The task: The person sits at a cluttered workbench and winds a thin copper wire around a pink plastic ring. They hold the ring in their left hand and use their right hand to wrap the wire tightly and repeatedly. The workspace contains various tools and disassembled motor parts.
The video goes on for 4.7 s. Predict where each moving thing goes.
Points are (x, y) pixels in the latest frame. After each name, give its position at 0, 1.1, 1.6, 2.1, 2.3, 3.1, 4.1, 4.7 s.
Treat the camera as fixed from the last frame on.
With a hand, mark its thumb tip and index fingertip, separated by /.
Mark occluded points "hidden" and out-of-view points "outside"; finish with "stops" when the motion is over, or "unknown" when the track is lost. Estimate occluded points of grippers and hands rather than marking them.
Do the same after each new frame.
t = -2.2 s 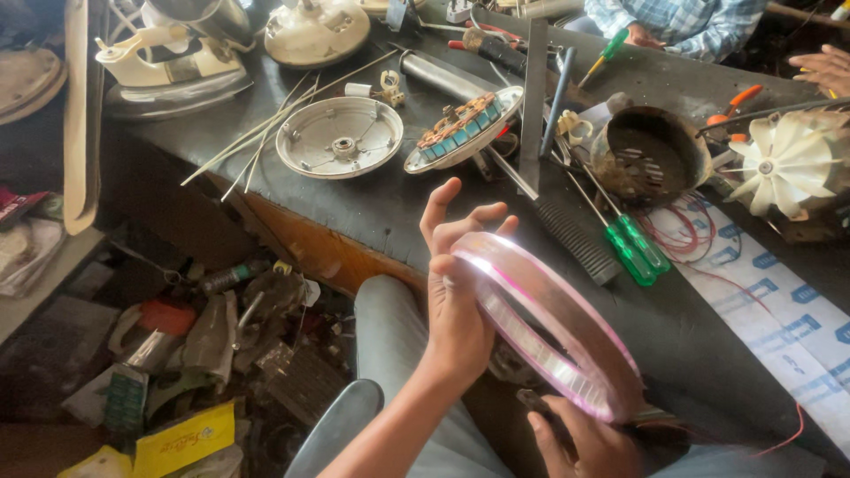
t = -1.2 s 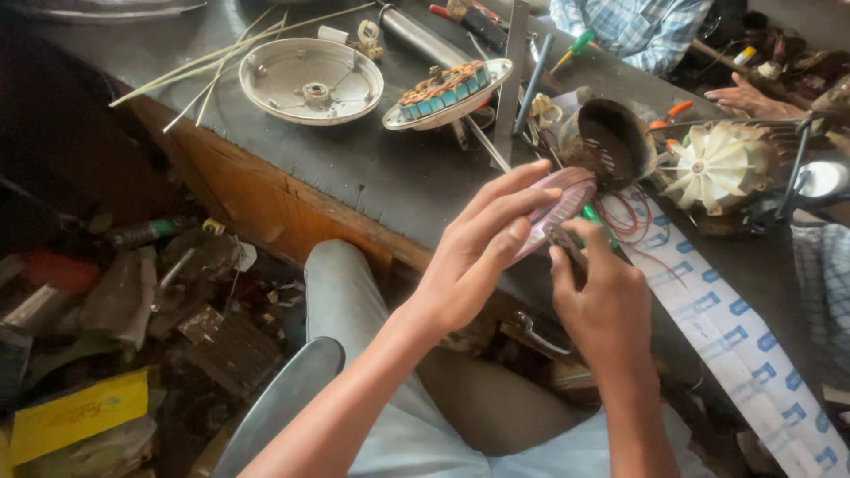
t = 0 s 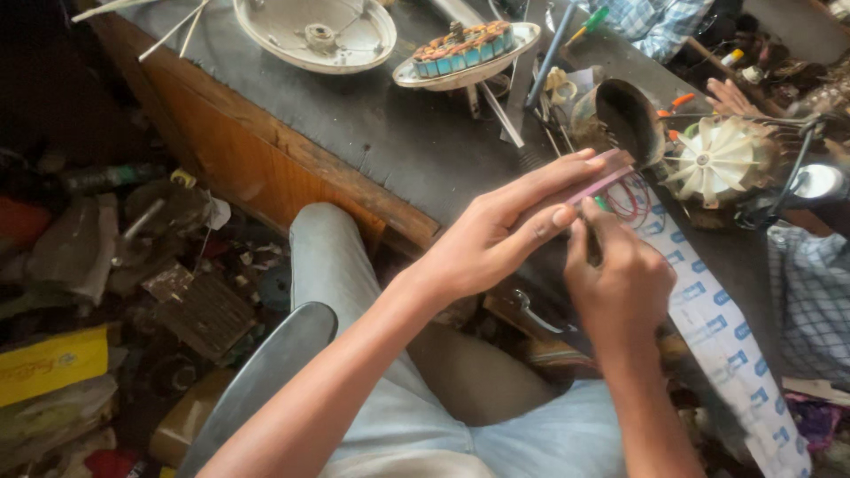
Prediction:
pink metal rotor ring: (574, 190) (571, 188) (575, 186) (583, 185) (587, 186) (595, 201) (585, 202) (579, 208)
long dark metal file: (637, 312) (666, 317) (680, 295) (657, 311) (640, 315) (595, 344) (602, 349) (588, 356)
left hand: (567, 215)/(586, 165) (565, 212)/(584, 163) (568, 216)/(585, 164) (565, 214)/(588, 174) (562, 215)/(588, 177) (568, 225)/(595, 187) (544, 213)/(565, 199) (540, 215)/(564, 186)
right hand: (570, 228)/(580, 227) (583, 221)/(585, 210) (586, 214)/(591, 212) (571, 233)/(580, 237) (566, 229)/(570, 224) (553, 246)/(557, 237) (535, 266)/(535, 244) (527, 265)/(522, 246)

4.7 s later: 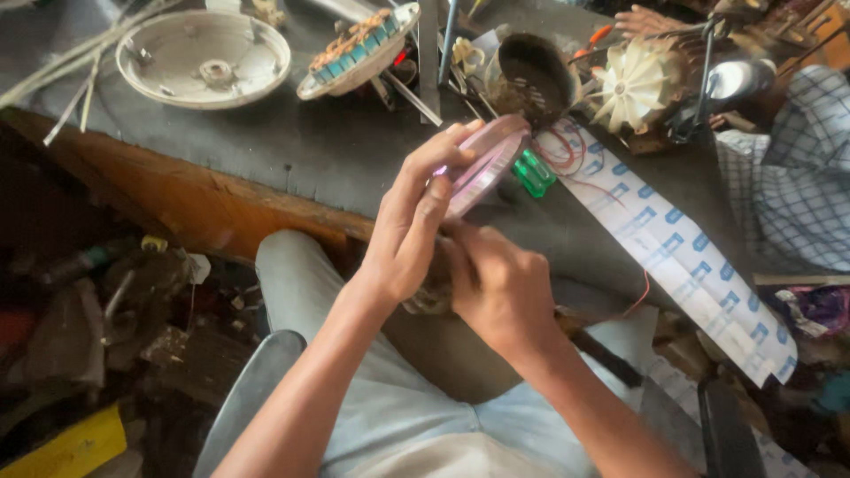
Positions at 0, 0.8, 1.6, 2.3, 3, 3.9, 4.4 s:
pink metal rotor ring: (481, 166) (490, 159) (491, 154) (500, 151) (485, 164) (504, 176) (486, 181)
long dark metal file: (542, 305) (541, 309) (553, 284) (584, 266) (575, 287) (567, 299) (562, 310)
left hand: (444, 184)/(462, 148) (465, 191)/(479, 145) (466, 184)/(476, 131) (477, 194)/(488, 142) (480, 194)/(480, 132) (521, 191)/(551, 148) (483, 175)/(529, 129)
right hand: (462, 234)/(453, 217) (476, 223)/(473, 213) (497, 200)/(492, 179) (496, 192)/(497, 176) (521, 223)/(534, 192) (501, 232)/(518, 197) (477, 221)/(478, 208)

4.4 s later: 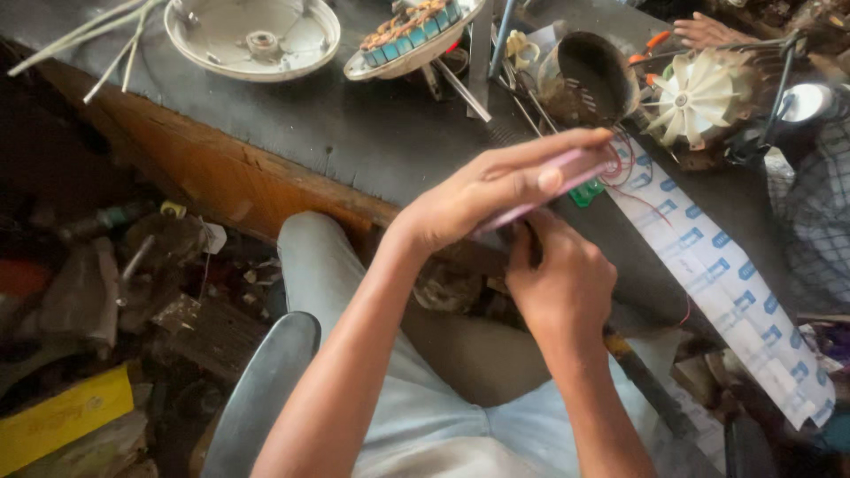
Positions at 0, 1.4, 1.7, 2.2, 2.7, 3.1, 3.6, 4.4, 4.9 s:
pink metal rotor ring: (545, 190) (540, 183) (540, 183) (550, 176) (560, 184) (560, 167) (561, 168) (556, 172) (557, 175)
long dark metal file: (604, 332) (585, 340) (593, 337) (586, 339) (585, 334) (592, 349) (594, 332) (603, 332) (586, 335)
left hand: (549, 183)/(593, 140) (540, 172)/(563, 156) (557, 180)/(577, 165) (560, 174)/(582, 158) (581, 188)/(604, 158) (578, 164)/(598, 147) (576, 168)/(598, 128) (567, 164)/(592, 126) (573, 162)/(599, 121)

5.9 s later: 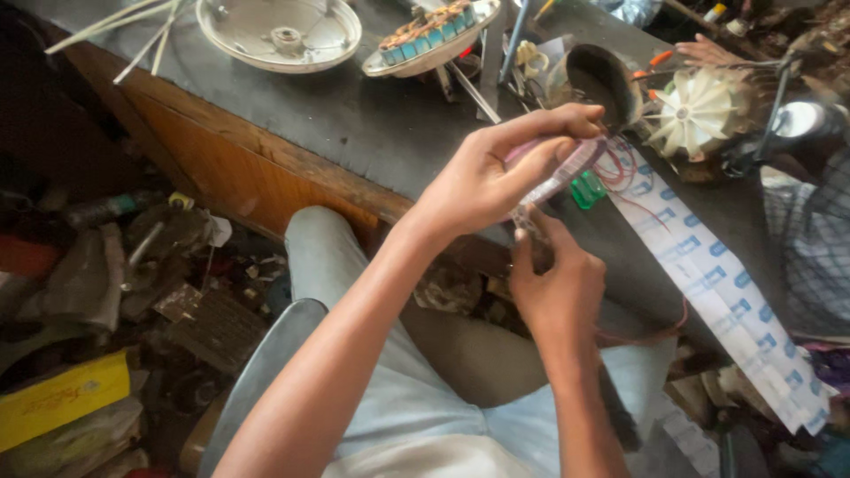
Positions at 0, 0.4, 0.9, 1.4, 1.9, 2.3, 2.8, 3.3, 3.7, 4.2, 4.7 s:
long dark metal file: (578, 329) (587, 320) (590, 323) (588, 317) (583, 324) (584, 323) (578, 331) (572, 326) (570, 332) (565, 322) (564, 316)
left hand: (564, 152)/(587, 129) (564, 160)/(585, 148) (563, 166)/(588, 146) (555, 153)/(582, 137) (564, 153)/(584, 144) (562, 150)/(587, 125) (576, 152)/(597, 140) (578, 156)/(600, 138) (573, 151)/(598, 136) (569, 155)/(596, 134) (569, 159)/(590, 140)
right hand: (522, 229)/(530, 203) (523, 229)/(531, 203) (520, 227)/(527, 204) (511, 220)/(513, 197) (514, 216)/(520, 193) (511, 219)/(515, 197) (513, 219)/(519, 201) (513, 220)/(518, 199) (509, 220)/(513, 194) (514, 219)/(515, 194) (506, 212)/(510, 188)

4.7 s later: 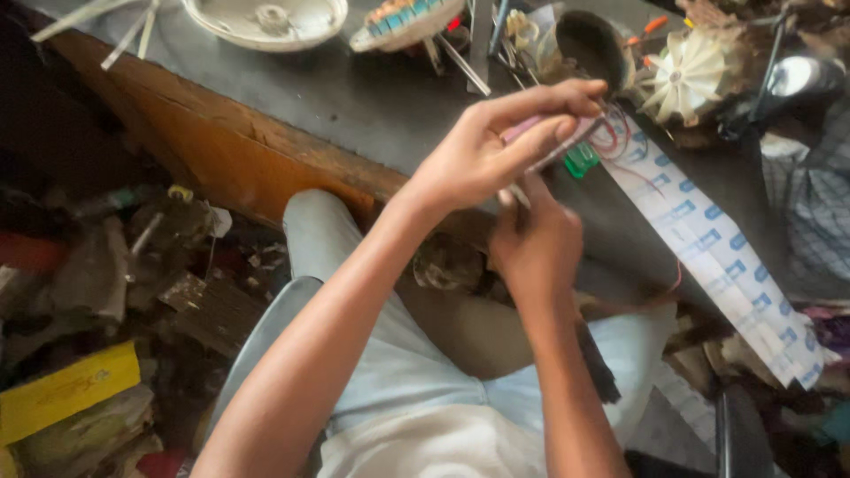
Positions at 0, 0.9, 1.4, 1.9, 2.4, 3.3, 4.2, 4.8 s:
long dark metal file: (564, 295) (574, 297) (586, 286) (583, 282) (581, 294) (571, 296) (576, 290) (582, 298)
left hand: (564, 133)/(586, 113) (549, 120)/(571, 99) (556, 130)/(577, 117) (552, 129)/(573, 116) (551, 129)/(572, 114) (551, 134)/(570, 117) (530, 138)/(558, 113) (541, 142)/(567, 122)

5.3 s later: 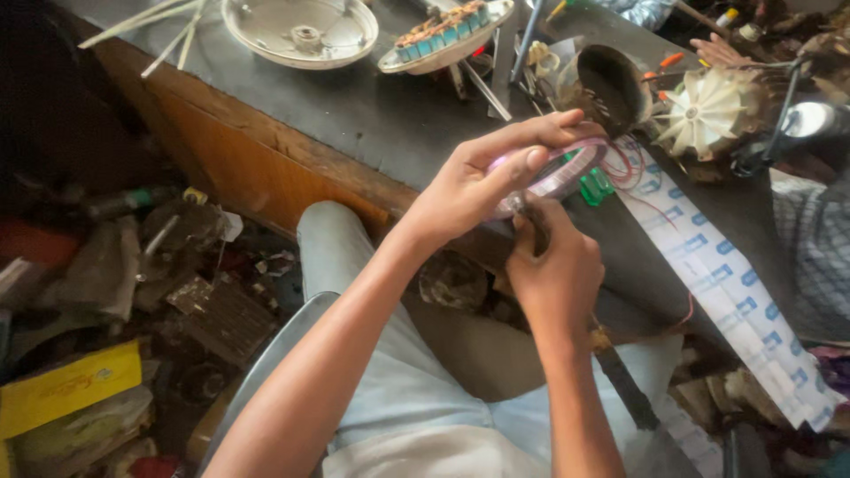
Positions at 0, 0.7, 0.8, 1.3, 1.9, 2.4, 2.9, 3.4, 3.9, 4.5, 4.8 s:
pink metal rotor ring: (547, 173) (550, 160) (548, 165) (555, 162) (545, 164) (548, 160) (541, 163) (541, 161) (540, 155) (543, 154) (546, 158)
long dark metal file: (584, 312) (575, 316) (575, 322) (573, 312) (580, 294) (573, 293) (571, 303) (583, 301) (576, 309) (569, 295) (568, 301)
left hand: (543, 160)/(570, 138) (544, 161)/(570, 144) (544, 156)/(571, 143) (548, 163)/(573, 147) (540, 150)/(564, 141) (546, 152)/(573, 120) (536, 154)/(565, 132) (534, 145)/(563, 128) (539, 149)/(567, 136) (538, 147)/(568, 134) (542, 155)/(569, 139)
right hand: (523, 221)/(526, 200) (518, 206)/(518, 187) (513, 209)/(515, 191) (518, 209)/(517, 187) (510, 212)/(510, 195) (508, 206)/(509, 181) (512, 218)/(511, 199) (545, 207)/(550, 186) (511, 202)/(512, 189) (513, 199)/(509, 182) (518, 195)/(513, 180)

